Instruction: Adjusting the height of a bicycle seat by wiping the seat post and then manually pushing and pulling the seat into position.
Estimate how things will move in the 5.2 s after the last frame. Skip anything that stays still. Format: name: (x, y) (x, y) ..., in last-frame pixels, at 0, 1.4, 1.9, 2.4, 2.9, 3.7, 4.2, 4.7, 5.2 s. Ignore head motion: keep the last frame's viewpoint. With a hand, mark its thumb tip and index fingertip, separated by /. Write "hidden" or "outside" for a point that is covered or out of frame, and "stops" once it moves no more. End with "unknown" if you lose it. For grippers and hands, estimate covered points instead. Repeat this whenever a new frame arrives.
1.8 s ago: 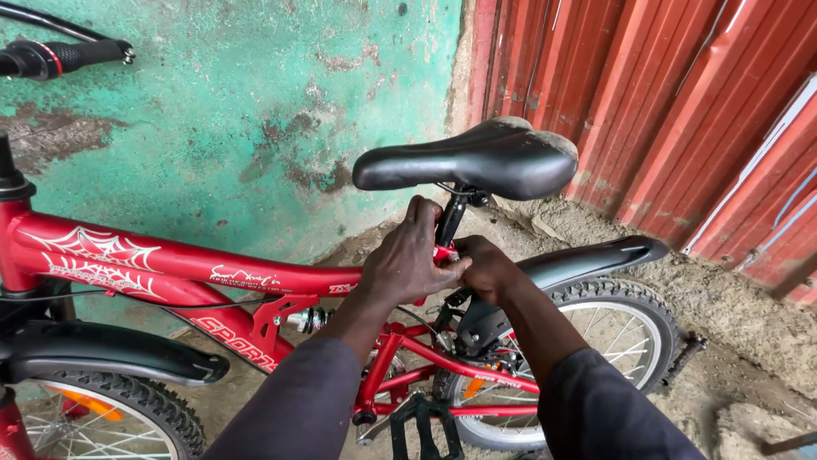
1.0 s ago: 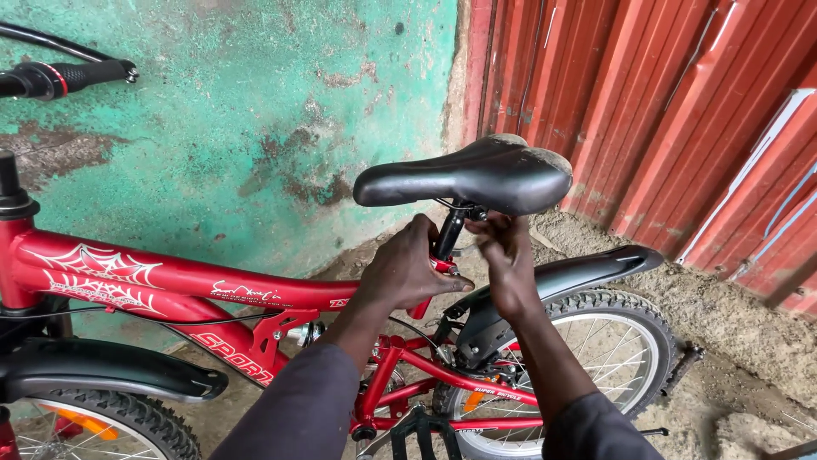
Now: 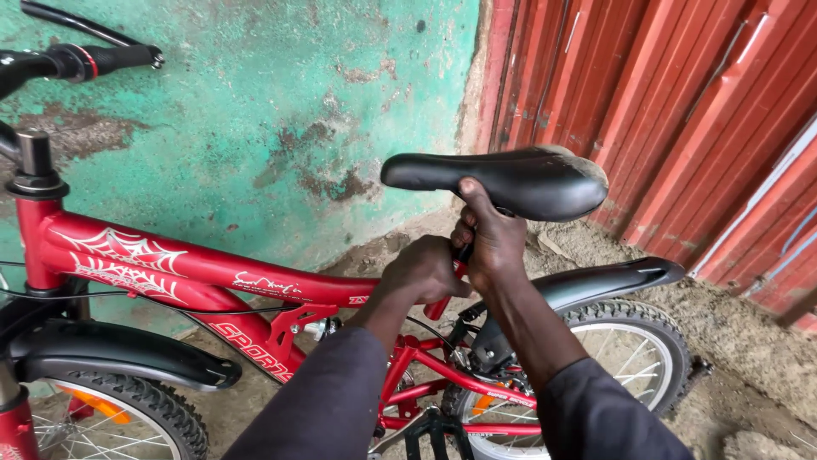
black bicycle saddle with seat post: (503, 180) (504, 175) (508, 172) (510, 173) (510, 170) (508, 169) (512, 168) (514, 167) (503, 167)
left hand: (472, 301)/(447, 284) (464, 297)/(452, 283) (466, 291)/(454, 277) (470, 292)/(458, 279) (468, 292)/(458, 277) (462, 289)/(447, 258) (435, 304)/(452, 304) (440, 296)/(459, 293) (438, 260)/(434, 252)
right hand: (468, 182)/(470, 195) (494, 176)/(487, 199) (491, 175)/(487, 193) (488, 160)/(480, 182) (501, 164)/(489, 192) (482, 167)/(481, 183) (505, 179)/(492, 180) (520, 197)/(507, 204) (510, 164)/(504, 185)

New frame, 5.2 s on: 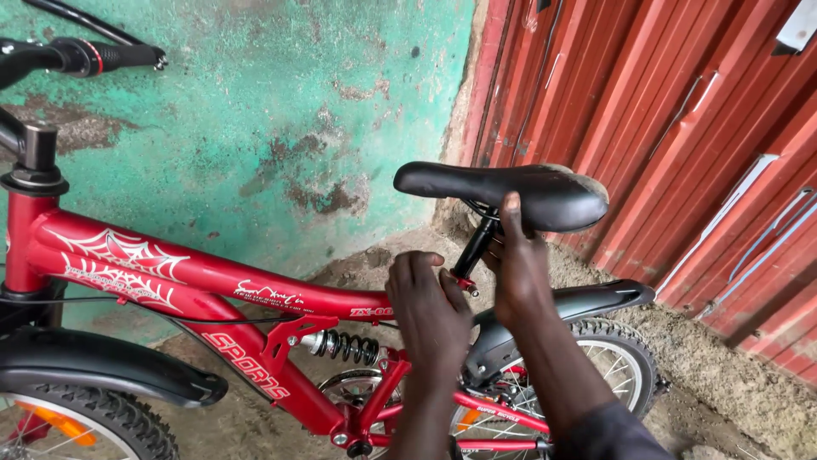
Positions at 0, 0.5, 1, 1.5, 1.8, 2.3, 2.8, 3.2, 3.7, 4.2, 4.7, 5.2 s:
black bicycle saddle with seat post: (508, 193) (517, 197) (515, 197) (517, 185) (513, 190) (513, 192) (518, 188) (524, 190) (515, 187) (518, 187) (523, 186) (555, 219)
left hand: (442, 278)/(439, 270) (453, 318)/(435, 318) (452, 317)/(436, 316) (450, 322)/(435, 321) (454, 322)/(438, 319) (467, 312)/(453, 314) (461, 304)/(457, 307) (459, 306)/(457, 305) (481, 303)/(453, 284) (476, 301)/(450, 289) (477, 306)/(450, 296) (501, 345)/(461, 326)
right hand: (519, 191)/(504, 209) (535, 183)/(491, 212) (528, 180)/(490, 206) (532, 178)/(489, 200) (523, 175)/(497, 206) (524, 199)/(483, 212) (529, 184)/(498, 221) (513, 187)/(497, 214) (511, 185)/(492, 201) (490, 174)/(495, 193) (490, 177)/(498, 196) (530, 212)/(526, 230)

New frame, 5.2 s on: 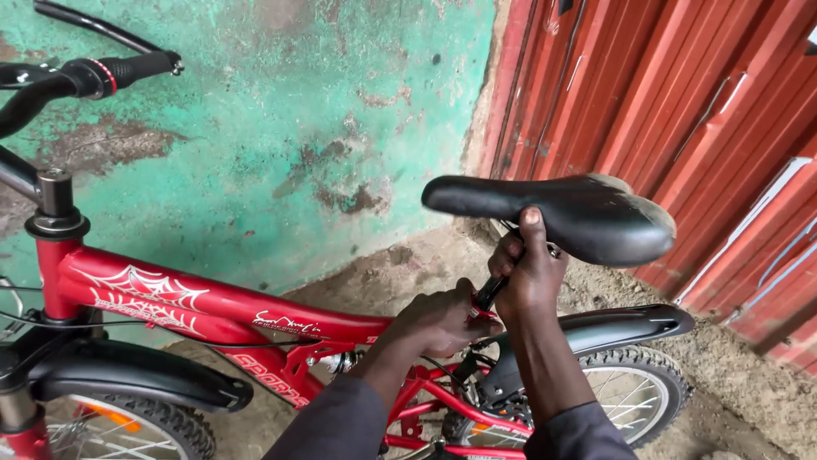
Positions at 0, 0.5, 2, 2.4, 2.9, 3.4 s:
left hand: (501, 326)/(468, 310) (520, 347)/(478, 321) (509, 341)/(471, 321) (513, 342)/(472, 314) (511, 343)/(474, 310) (498, 338)/(468, 296)
right hand: (530, 208)/(528, 224) (539, 229)/(539, 240) (534, 280)/(524, 286) (507, 273)/(477, 273) (485, 282)/(485, 265) (477, 277)/(464, 274)

